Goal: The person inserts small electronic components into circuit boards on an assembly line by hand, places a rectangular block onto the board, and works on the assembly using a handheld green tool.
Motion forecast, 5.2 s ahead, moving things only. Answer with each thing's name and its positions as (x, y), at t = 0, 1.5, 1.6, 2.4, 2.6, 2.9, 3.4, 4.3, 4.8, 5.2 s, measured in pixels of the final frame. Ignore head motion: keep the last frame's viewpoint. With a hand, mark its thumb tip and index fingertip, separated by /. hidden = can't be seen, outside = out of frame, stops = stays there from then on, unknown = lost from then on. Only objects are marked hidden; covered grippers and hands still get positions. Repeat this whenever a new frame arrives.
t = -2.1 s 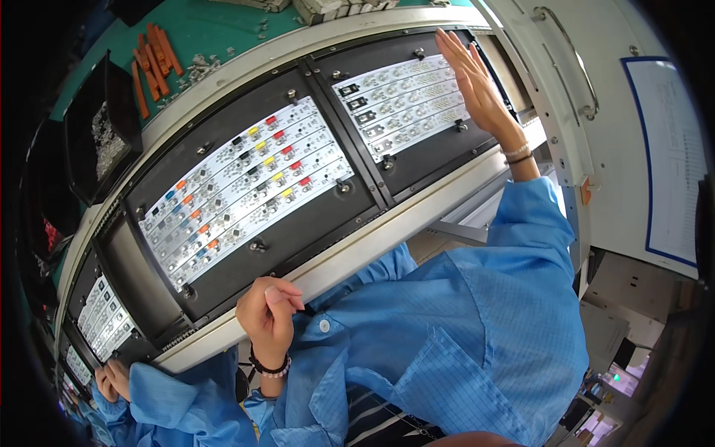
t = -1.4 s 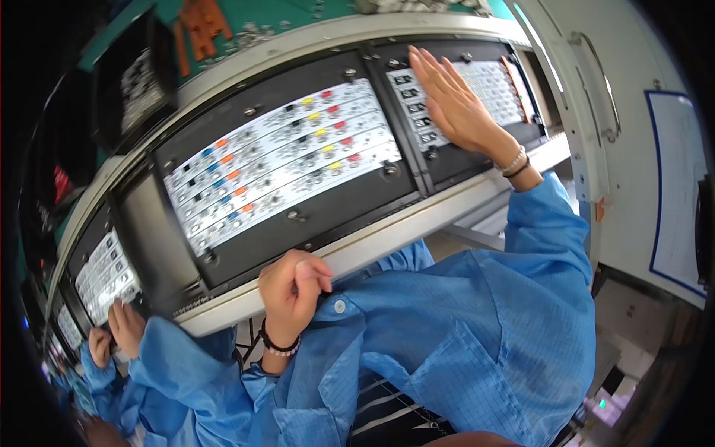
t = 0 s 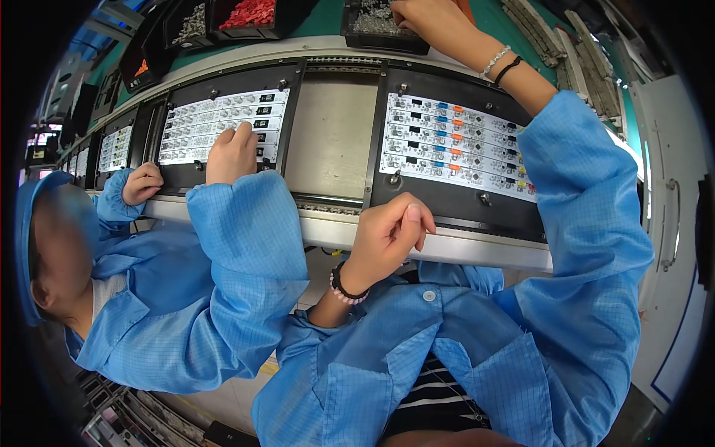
right hand: (407, 17)/(410, 19) (450, 35)/(453, 26) (441, 31)/(444, 22) (476, 206)/(470, 201) (514, 195)/(507, 186) (573, 206)/(568, 190) (581, 229)/(575, 218) (572, 234)/(564, 227) (570, 234)/(562, 229) (566, 238)/(557, 227)

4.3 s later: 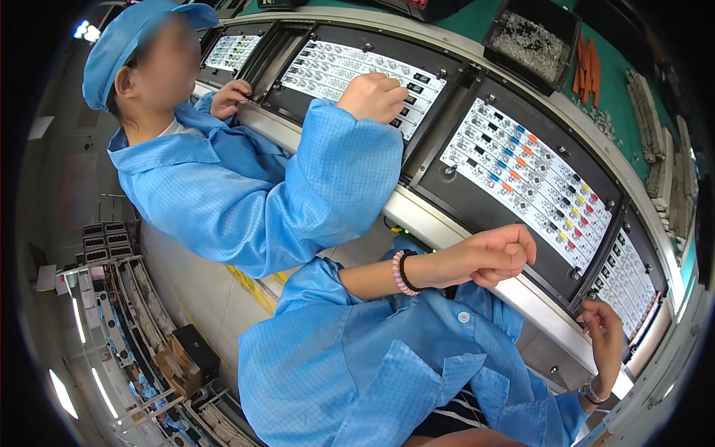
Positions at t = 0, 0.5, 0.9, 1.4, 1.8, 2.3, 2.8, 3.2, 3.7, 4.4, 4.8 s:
small metal component: hidden hidden hidden hidden (609, 311) (611, 315) (609, 312) (607, 306) (609, 295) (624, 242) (620, 240)
small metal component: hidden hidden hidden hidden (569, 309) (566, 307) (564, 304) (562, 304) (559, 306) (558, 297) (558, 295)
left hand: (523, 253)/(528, 262) (544, 288)/(545, 302) (576, 325)/(578, 328) (572, 327)/(576, 322) (566, 304)/(571, 302) (564, 303)/(568, 300) (562, 300)/(566, 296) unknown
right hand: (589, 314)/(585, 304) (587, 312)/(583, 303) (581, 312)/(578, 298) (604, 307)/(605, 299) (613, 310)/(608, 304) (621, 317)/(610, 309) (619, 315)/(609, 304) (619, 305)/(606, 300) (623, 293)/(613, 292) (626, 246)/(630, 246) (621, 245)/(626, 244)

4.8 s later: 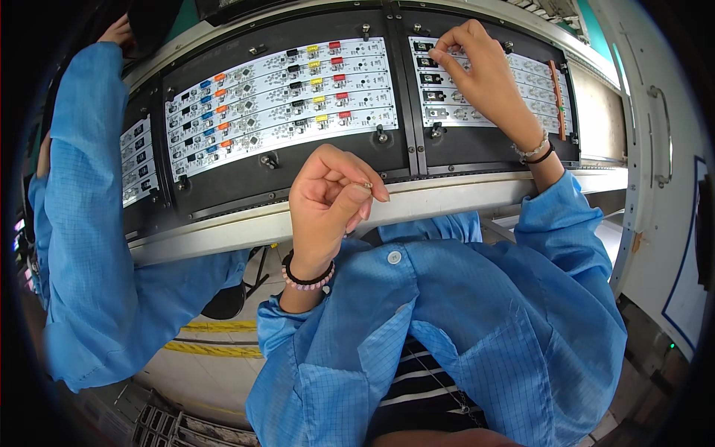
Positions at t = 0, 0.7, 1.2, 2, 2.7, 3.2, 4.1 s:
small metal component: (368, 186) (364, 181) (391, 144) (390, 150) (385, 158) (383, 150) (435, 43)
left hand: (363, 182)/(354, 178) (357, 179)/(349, 177) (373, 143)/(373, 149) (372, 149)/(379, 150) (369, 162)/(371, 163) (366, 160)/(367, 161) (355, 179)/(350, 177)
right hand: (435, 54)/(444, 47) (441, 58)/(446, 53) (407, 140)/(397, 126) (400, 149)/(397, 138) (394, 159)/(389, 146) (396, 141)/(392, 131) (440, 42)/(442, 35)

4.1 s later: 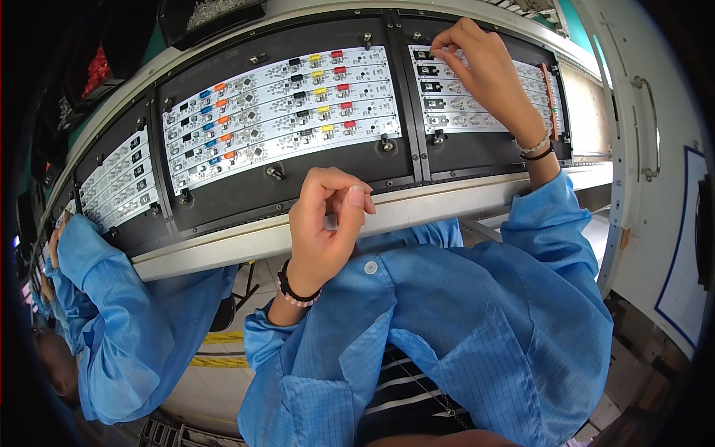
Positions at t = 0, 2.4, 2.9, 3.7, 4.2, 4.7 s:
small metal component: (431, 53) (423, 40) hidden hidden hidden hidden
right hand: (437, 52)/(438, 44) (439, 45)/(430, 37) (451, 70)/(455, 23) (543, 69)/(537, 31) (519, 82)/(527, 48) (557, 78)/(547, 45)

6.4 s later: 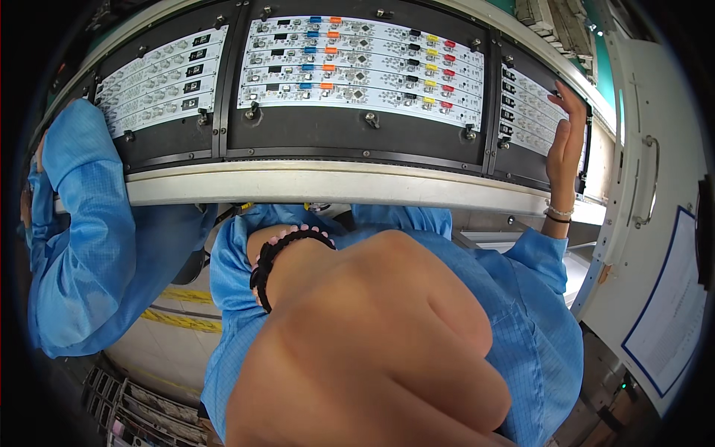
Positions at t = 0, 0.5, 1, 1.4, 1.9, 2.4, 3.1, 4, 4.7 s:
left hand: (322, 329)/(179, 335) (263, 312)/(149, 266) (356, 193)/(350, 164) (368, 130)/(374, 107) (380, 123)/(382, 104) (357, 116)/(367, 73) unknown
right hand: (566, 117)/(559, 84) (559, 112)/(556, 79) (494, 70)/(491, 30) (416, 41)/outside (411, 37)/outside unknown

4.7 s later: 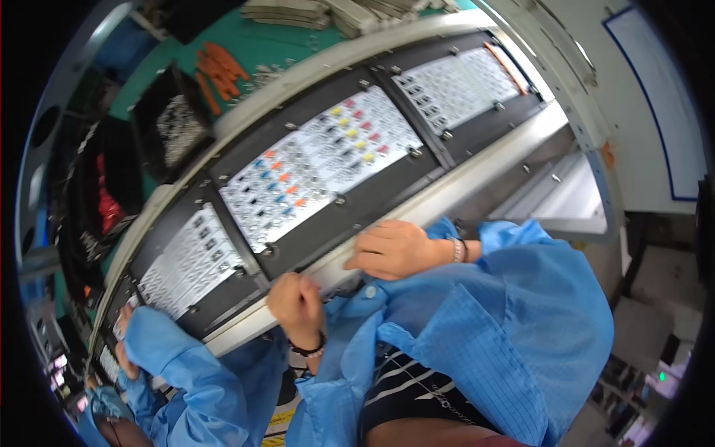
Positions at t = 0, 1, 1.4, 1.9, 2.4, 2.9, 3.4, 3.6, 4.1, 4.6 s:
gray rectangular block: hidden hidden hidden (371, 127) (358, 128) (344, 142) stops
green tweezers: hidden hidden hidden hidden hidden hidden hidden hidden (385, 51) (377, 73)
left hand: (303, 273)/(310, 289) (303, 263)/(312, 271) (296, 265)/(302, 271) (292, 274)/(302, 278) (286, 278)/(298, 280) (285, 279)/(297, 281) (283, 279)/(294, 281) (286, 281)/(292, 287) (280, 286)/(288, 289) (270, 288)/(283, 290)
right hand: (365, 265)/(351, 265) (285, 12)/outside (275, 20)/(262, 3) (371, 121)/(351, 87) (356, 121)/(341, 90) (342, 128)/(326, 106) (277, 39)/(281, 31) (278, 33)/(283, 27) (389, 29)/(383, 39) (380, 55)/(373, 63)

